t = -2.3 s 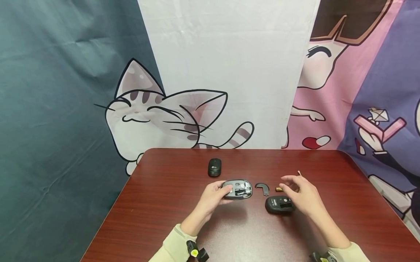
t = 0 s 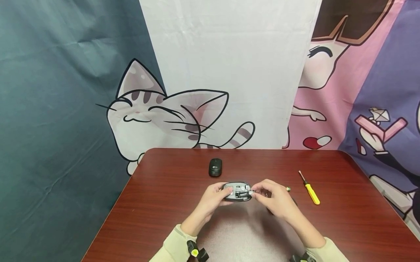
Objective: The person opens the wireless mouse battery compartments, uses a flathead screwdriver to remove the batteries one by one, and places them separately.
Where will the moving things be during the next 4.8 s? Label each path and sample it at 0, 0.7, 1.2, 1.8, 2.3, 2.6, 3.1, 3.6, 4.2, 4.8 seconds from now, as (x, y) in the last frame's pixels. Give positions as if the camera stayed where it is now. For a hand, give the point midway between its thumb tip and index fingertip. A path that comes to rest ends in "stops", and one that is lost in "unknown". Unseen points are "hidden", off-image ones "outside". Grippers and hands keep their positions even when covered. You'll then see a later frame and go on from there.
black wireless mouse: (237, 192) (235, 195) (237, 204) (238, 205) stops
black and silver battery: (245, 194) (250, 185) (249, 180) (249, 183) (248, 186) (248, 186) (250, 187) (250, 187) hidden hidden
left hand: (233, 189) (230, 193) (231, 201) (233, 202) (232, 202) (232, 203) (233, 202) (231, 198) (212, 171) (211, 169)
right hand: (252, 195) (255, 186) (254, 181) (253, 183) (252, 185) (252, 186) (255, 190) (253, 187) (230, 172) (218, 171)

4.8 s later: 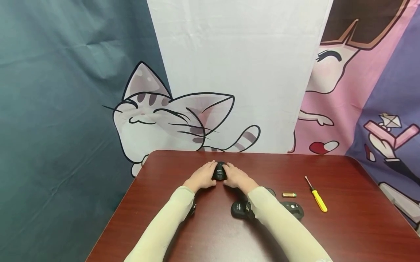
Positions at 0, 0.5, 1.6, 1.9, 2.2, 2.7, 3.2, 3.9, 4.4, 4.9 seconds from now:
black wireless mouse: (220, 171) (219, 171) (223, 163) (227, 168) (234, 175) (242, 189) (248, 200) (253, 209) stops
left hand: (216, 172) (217, 173) (220, 163) (225, 168) (230, 173) (238, 187) (244, 198) (248, 207) (253, 219) (252, 213)
right hand: (223, 174) (222, 172) (223, 167) (228, 171) (235, 177) (245, 191) (253, 199) (258, 206) (257, 204) (256, 203)

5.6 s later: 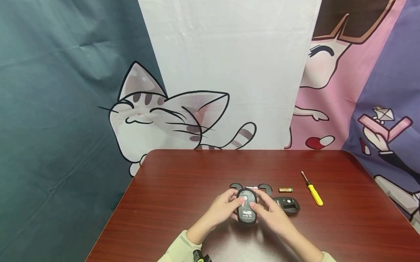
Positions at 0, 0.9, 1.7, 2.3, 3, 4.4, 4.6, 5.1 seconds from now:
black wireless mouse: (247, 206) (246, 208) (247, 208) (245, 208) (236, 213) (206, 215) stops
black battery cover: hidden hidden hidden (249, 194) (240, 184) (210, 186) (209, 186) (207, 187)
left hand: (244, 200) (242, 198) (246, 202) (244, 204) (235, 208) (206, 210) (205, 211) (205, 207)
right hand: (249, 197) (247, 199) (250, 197) (248, 195) (244, 191) (214, 191) stops

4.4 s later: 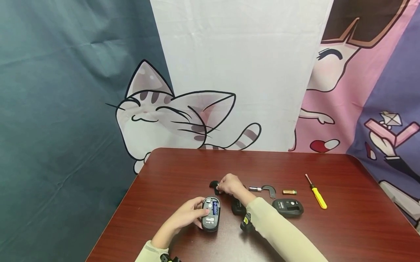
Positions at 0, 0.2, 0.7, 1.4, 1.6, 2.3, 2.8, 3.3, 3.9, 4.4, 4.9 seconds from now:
black wireless mouse: (211, 214) (210, 214) (211, 212) (222, 201) (228, 199) (235, 197) (239, 195) (244, 194) (249, 193) stops
left hand: (210, 210) (210, 210) (210, 206) (223, 196) (227, 193) (234, 192) (238, 190) (241, 189) (244, 189) stops
right hand: (218, 191) (217, 192) (217, 191) (236, 177) (247, 176) (281, 176) (300, 179) (312, 184) (317, 191) (318, 197) (325, 189)

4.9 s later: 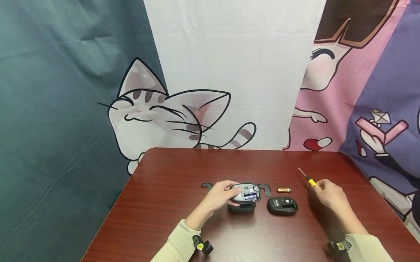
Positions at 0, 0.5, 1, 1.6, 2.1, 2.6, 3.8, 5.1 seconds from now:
yellow flathead screwdriver: (313, 184) (317, 177) (314, 174) (311, 178) (302, 182) (290, 187) (276, 192) (286, 196)
right hand: (318, 187) (320, 178) (316, 175) (314, 175) (302, 178) (289, 184) (273, 190) (284, 193)

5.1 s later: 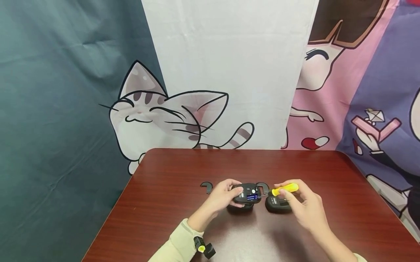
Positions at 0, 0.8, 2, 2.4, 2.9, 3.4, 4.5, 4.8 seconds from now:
yellow flathead screwdriver: (280, 191) (286, 191) (286, 192) (285, 193) (282, 194) (282, 189) (301, 181) (304, 179)
right hand: (280, 190) (288, 190) (293, 189) (291, 190) (291, 192) (290, 187) (310, 180) (313, 178)

